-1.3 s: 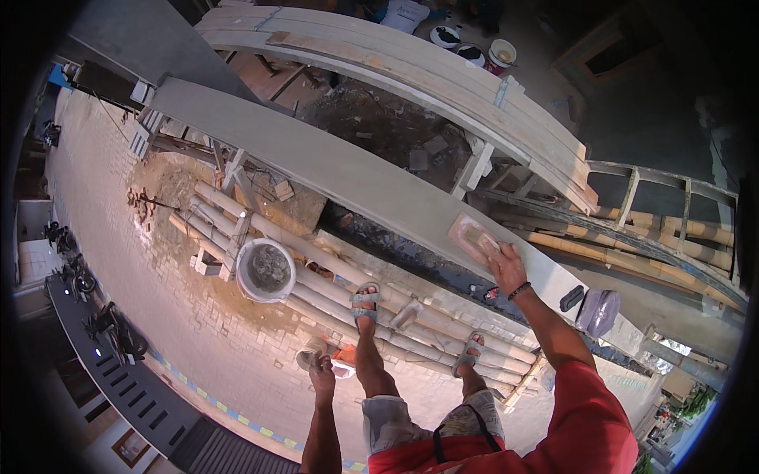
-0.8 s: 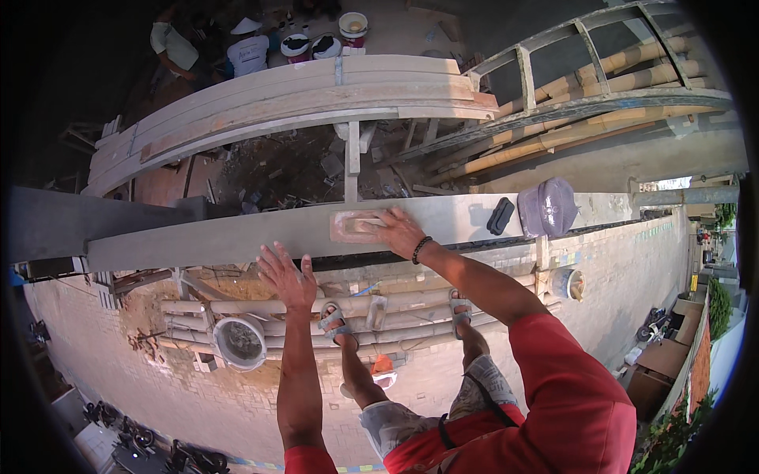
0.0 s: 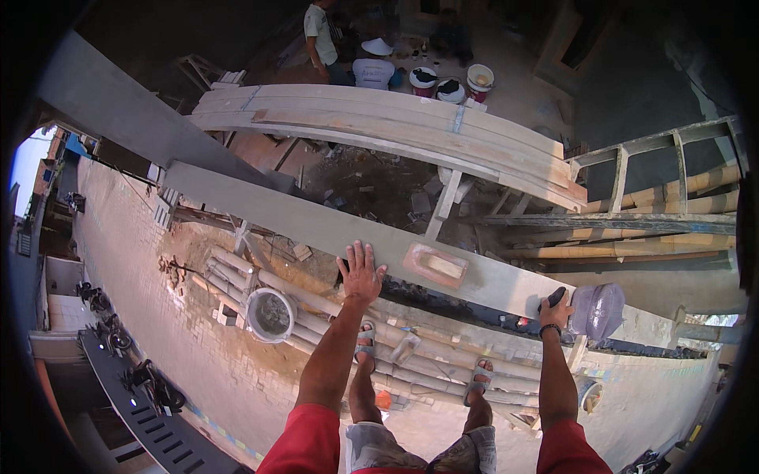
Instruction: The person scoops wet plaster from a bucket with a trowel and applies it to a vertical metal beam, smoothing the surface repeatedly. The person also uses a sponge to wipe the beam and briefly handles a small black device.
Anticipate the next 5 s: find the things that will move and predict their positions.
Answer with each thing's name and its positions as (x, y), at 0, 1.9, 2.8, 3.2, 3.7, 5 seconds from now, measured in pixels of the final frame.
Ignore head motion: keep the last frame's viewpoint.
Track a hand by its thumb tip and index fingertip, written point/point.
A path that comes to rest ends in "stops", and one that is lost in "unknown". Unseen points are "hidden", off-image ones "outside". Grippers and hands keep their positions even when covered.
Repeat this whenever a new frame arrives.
small black device: (554, 299) (471, 354) (358, 418) (343, 460) outside hidden
left hand: (381, 267)/(366, 246) (347, 412)/(336, 402) (289, 413)/(307, 367) (315, 469)/(293, 402) (309, 470)/(354, 400) unknown
right hand: (544, 303)/(568, 289) (494, 335)/(478, 343) (392, 397)/(365, 386) (392, 403)/(356, 407) (404, 462)/(350, 433) unknown

